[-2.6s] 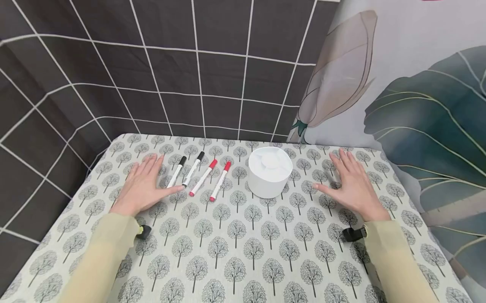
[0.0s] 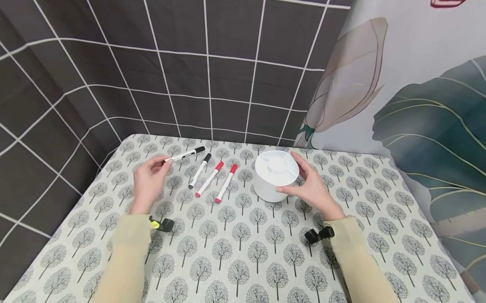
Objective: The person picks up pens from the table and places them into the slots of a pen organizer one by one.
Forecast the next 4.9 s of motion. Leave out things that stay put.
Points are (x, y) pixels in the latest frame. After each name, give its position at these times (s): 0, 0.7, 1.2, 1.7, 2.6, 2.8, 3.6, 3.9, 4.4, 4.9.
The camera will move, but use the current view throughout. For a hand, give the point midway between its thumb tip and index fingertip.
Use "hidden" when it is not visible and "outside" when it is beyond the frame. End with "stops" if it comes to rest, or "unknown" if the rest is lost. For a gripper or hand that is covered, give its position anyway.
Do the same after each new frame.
white marker with black cap: (185, 155) (193, 139) (211, 148) (233, 143) (260, 163) (260, 158) stops
left hand: (172, 158) (181, 140) (201, 139) (223, 133) (257, 140) (249, 138) (198, 153) (197, 162) (198, 172) (199, 178)

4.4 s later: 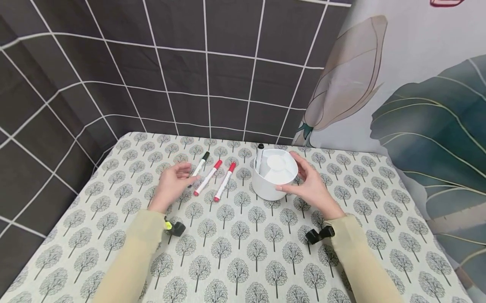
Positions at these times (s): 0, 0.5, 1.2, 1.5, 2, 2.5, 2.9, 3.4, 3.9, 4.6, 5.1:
white marker with black cap: (199, 168) (199, 168) (202, 164) (200, 160) (201, 157) (200, 157) (202, 152) (217, 151) (240, 147) (257, 162) (275, 145)
left hand: (197, 171) (198, 177) (195, 174) (193, 171) (192, 167) (190, 157) (190, 147) (205, 140) (231, 136) (257, 151) (257, 155)

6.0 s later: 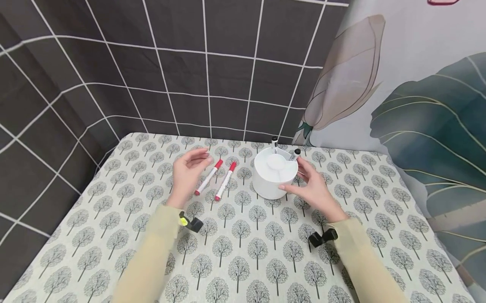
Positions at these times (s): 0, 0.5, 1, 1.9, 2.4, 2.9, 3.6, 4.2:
white marker with red cap: (209, 178) (209, 178) (209, 178) (210, 173) (207, 169) (205, 161) (206, 159) (216, 152)
left hand: (211, 155) (208, 167) (205, 180) (204, 184) (199, 175) (199, 164) (200, 153) (208, 140)

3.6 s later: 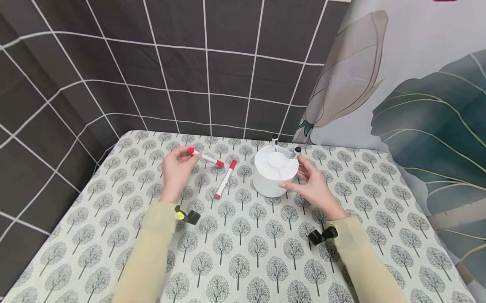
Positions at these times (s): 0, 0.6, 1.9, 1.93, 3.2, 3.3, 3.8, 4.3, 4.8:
white marker with red cap: (207, 157) (217, 150) (263, 138) (265, 139) (259, 154) stops
left hand: (200, 151) (208, 138) (264, 124) (265, 125) (253, 131) (248, 132) (229, 143) (223, 159) (224, 176)

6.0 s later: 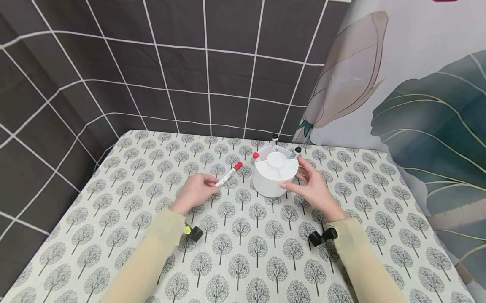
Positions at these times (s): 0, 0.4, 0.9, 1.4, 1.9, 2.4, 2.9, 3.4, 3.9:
white marker with red cap: (229, 174) (226, 171) (223, 164) (217, 154) (227, 138) (237, 131) (256, 133) (263, 146) (265, 153)
left hand: (222, 187) (218, 181) (211, 161) (211, 143) (221, 128) (234, 118) (251, 119) (265, 135) (268, 139)

